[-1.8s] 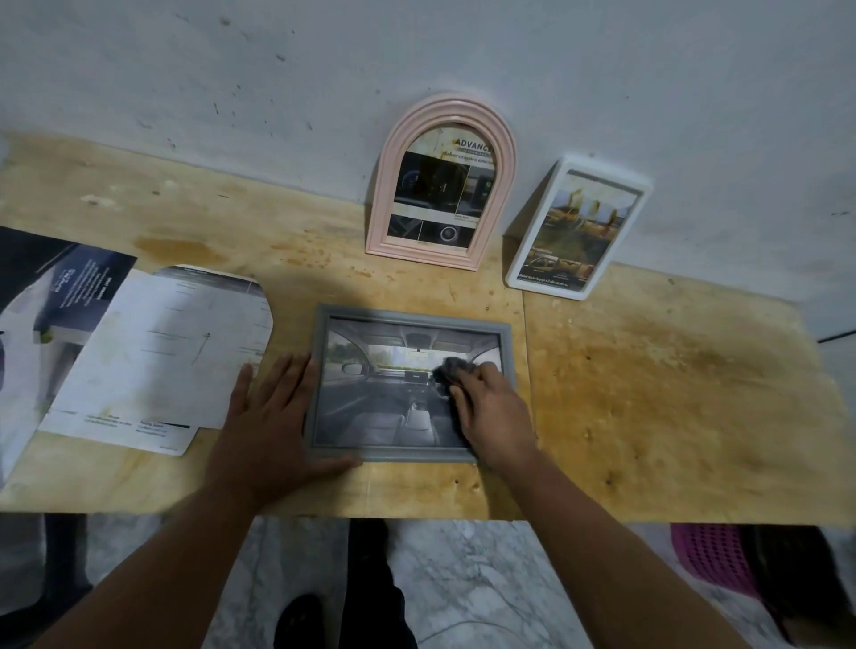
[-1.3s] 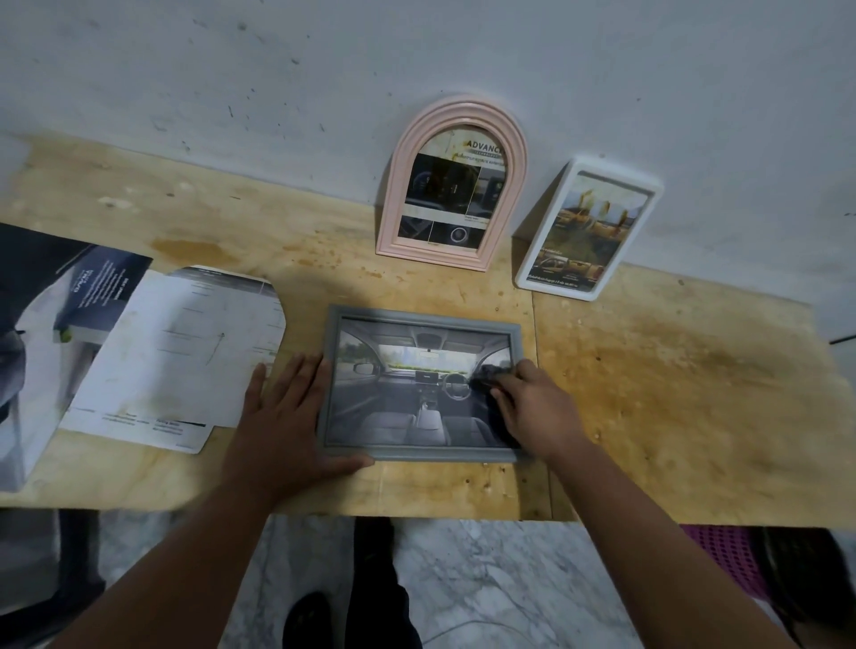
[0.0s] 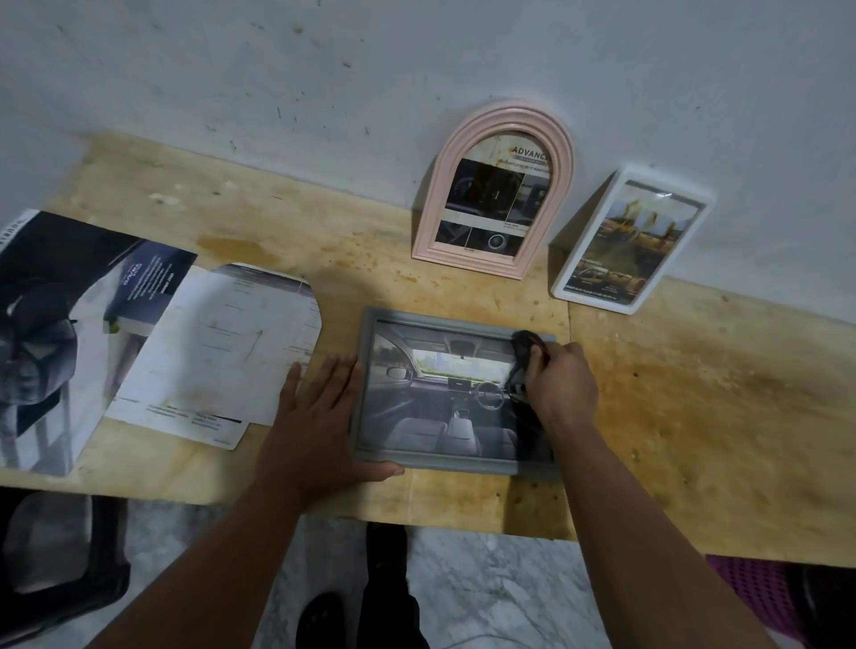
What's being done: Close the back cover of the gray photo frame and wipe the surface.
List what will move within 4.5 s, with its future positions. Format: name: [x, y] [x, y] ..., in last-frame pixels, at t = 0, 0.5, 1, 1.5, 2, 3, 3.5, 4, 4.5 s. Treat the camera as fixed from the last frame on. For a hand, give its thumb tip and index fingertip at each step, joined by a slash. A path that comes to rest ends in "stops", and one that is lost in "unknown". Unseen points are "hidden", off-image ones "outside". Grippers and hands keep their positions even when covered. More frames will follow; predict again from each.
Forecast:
black and red cloth: [524, 353] [398, 346] [412, 360] [379, 433] [374, 401] [538, 395] [403, 436] [392, 402] [449, 362]
right hand: [540, 347]/[541, 355] [407, 345]/[408, 341] [426, 363]/[414, 344] [399, 438]/[383, 428] [388, 410]/[381, 400] [552, 410]/[549, 394] [419, 443]/[409, 440] [410, 415]/[402, 403] [465, 372]/[458, 363]

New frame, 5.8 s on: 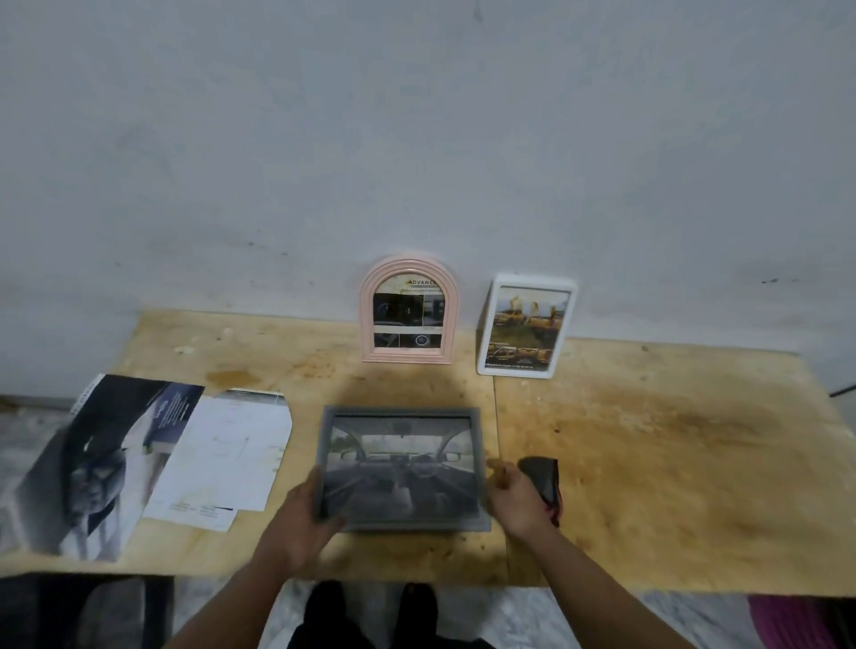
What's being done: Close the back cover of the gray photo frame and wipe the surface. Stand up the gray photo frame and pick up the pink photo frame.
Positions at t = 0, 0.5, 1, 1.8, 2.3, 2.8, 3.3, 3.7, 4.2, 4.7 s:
gray rectangular photo frame: [403, 468] [384, 461] [277, 400] [264, 311] stops
pink arched photo frame: [408, 310] [408, 310] [408, 310] [408, 310] [408, 310] [407, 309] [411, 360] [409, 419] [415, 470] [400, 497]
brown arched back cover: hidden hidden hidden hidden hidden hidden hidden hidden [393, 449] [400, 495]
car brochure cutout with ADVANCE text and SUV photo: [408, 312] [408, 312] [408, 312] [408, 312] [408, 312] [408, 310] [411, 359] [409, 418] hidden hidden
left hand: [347, 519]/[326, 489] [315, 461]/[310, 481] [182, 402]/[187, 400] [201, 324]/[194, 321] [256, 339]/[247, 327] [373, 325]/[366, 299] [366, 342]/[372, 348] [370, 390]/[378, 391] [402, 487]/[410, 479] [360, 534]/[347, 496]
right hand: [489, 489]/[486, 476] [457, 481]/[465, 477] [355, 418]/[361, 413] [313, 342]/[323, 320] [359, 368]/[370, 356] [442, 320]/[462, 303] [463, 360]/[452, 358] [474, 406]/[465, 409] [474, 444]/[472, 440] [459, 509]/[468, 486]

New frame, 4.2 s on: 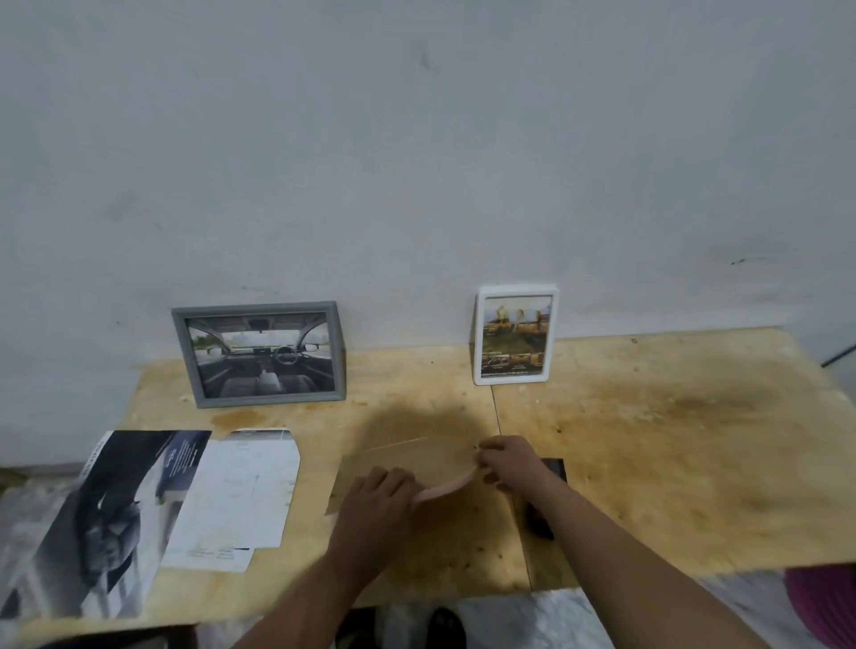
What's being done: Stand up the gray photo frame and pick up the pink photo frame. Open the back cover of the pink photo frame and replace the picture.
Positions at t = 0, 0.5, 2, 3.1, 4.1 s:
pink arched photo frame: [425, 487] [415, 517] [412, 520] [415, 517] [408, 513]
brown arched back cover: [401, 468] [415, 516] [417, 518] [420, 407] [418, 406]
left hand: [414, 504]/[421, 495] [378, 558]/[362, 522] [354, 549]/[353, 520] [356, 559]/[356, 542] [358, 561]/[347, 531]
right hand: [479, 453]/[477, 450] [473, 521]/[480, 497] [482, 515]/[486, 520] [475, 431]/[468, 420] [447, 513]/[460, 490]

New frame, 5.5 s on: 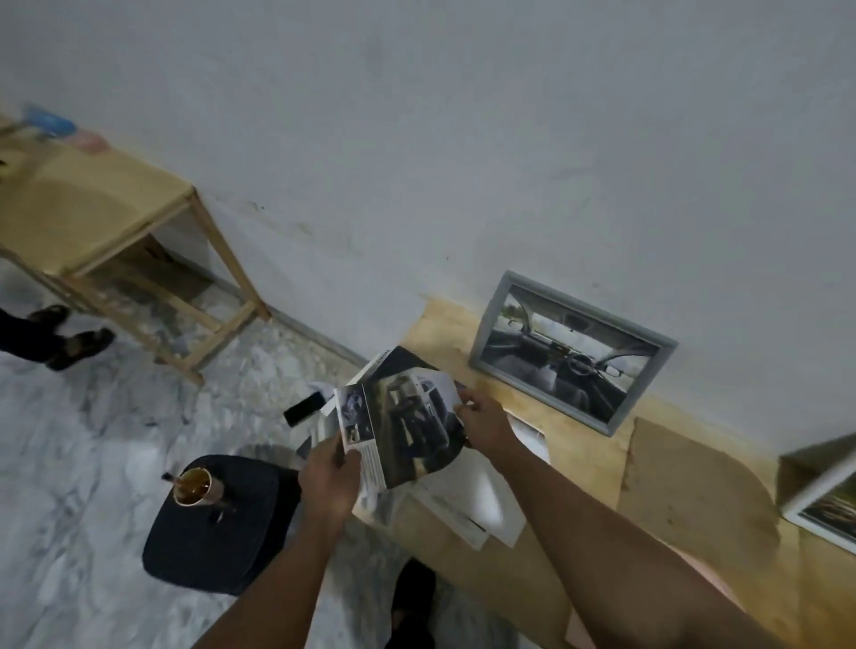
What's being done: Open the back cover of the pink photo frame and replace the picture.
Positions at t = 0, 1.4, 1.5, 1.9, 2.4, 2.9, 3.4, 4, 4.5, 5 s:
brown arched back cover: [698, 492] [698, 492] [698, 492] [698, 492] [698, 492] [698, 492] [694, 498] [699, 495] [752, 581] [697, 631]
car brochure cutout with ADVANCE text and SUV photo: [399, 427] [375, 424] stops
Toyota picture cutout with white back: [488, 484] [504, 467] [536, 469] [692, 611] outside outside outside stops
left hand: [351, 452]/[366, 441] [429, 459]/[415, 435] [465, 448]/[443, 436] [624, 554]/[627, 549] [630, 629]/[603, 545] [621, 644]/[605, 556] outside/[583, 558] outside/[586, 555] outside/[593, 550] outside/[594, 558]
right hand: [460, 413]/[446, 401] [503, 454]/[529, 444] [542, 456]/[558, 459] [687, 587]/[713, 611] outside outside [745, 534]/[796, 565] [774, 551]/[788, 547] outside outside

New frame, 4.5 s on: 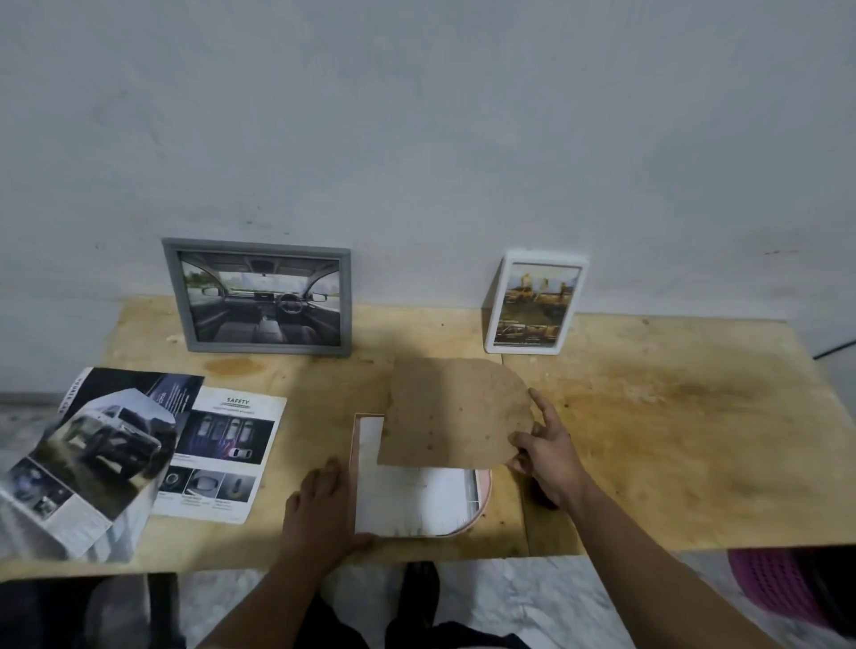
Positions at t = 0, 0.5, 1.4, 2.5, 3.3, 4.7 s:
brown arched back cover: [455, 412] [434, 471] [421, 475] [414, 475] stops
left hand: [383, 536]/[344, 459] [377, 538]/[347, 464] [377, 532]/[349, 465] [367, 516]/[373, 442] [346, 537]/[345, 494] [383, 561]/[366, 493]
right hand: [511, 440]/[529, 391] [488, 504]/[505, 447] [468, 505]/[483, 451] [461, 502]/[446, 441] [466, 510]/[472, 457] [488, 490]/[477, 484]

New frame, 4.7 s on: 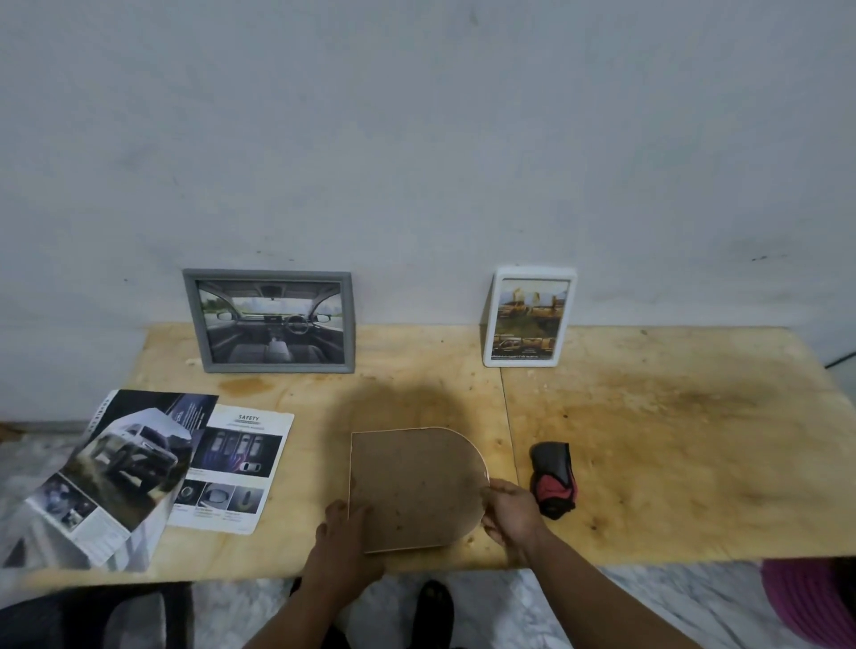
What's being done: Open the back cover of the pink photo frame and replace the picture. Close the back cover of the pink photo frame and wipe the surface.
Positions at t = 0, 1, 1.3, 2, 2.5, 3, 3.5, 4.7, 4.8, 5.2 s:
black and red cloth: [552, 478] [552, 478] [552, 478] [550, 479] [545, 479] [521, 479] [488, 485] [402, 405] [395, 414] [385, 439]
pink arched photo frame: [417, 490] [426, 420] [423, 429] [410, 445] stops
Toyota picture cutout with white back: hidden hidden [420, 425] [410, 443] [408, 448] stops
left hand: [384, 569]/[368, 503] [386, 449]/[388, 436] [363, 431]/[382, 437] [362, 474]/[365, 469] [374, 500]/[343, 481] [377, 518]/[346, 493] [361, 526]/[336, 496] [384, 516]/[354, 451] stops
right hand: [487, 499]/[476, 493] [501, 415]/[490, 419] [485, 432]/[476, 435] [559, 447]/[567, 440] [541, 481]/[575, 476] [536, 480]/[524, 475] [489, 496]/[483, 492] [401, 407]/[396, 398] [394, 417]/[386, 406] [385, 444]/[380, 435]

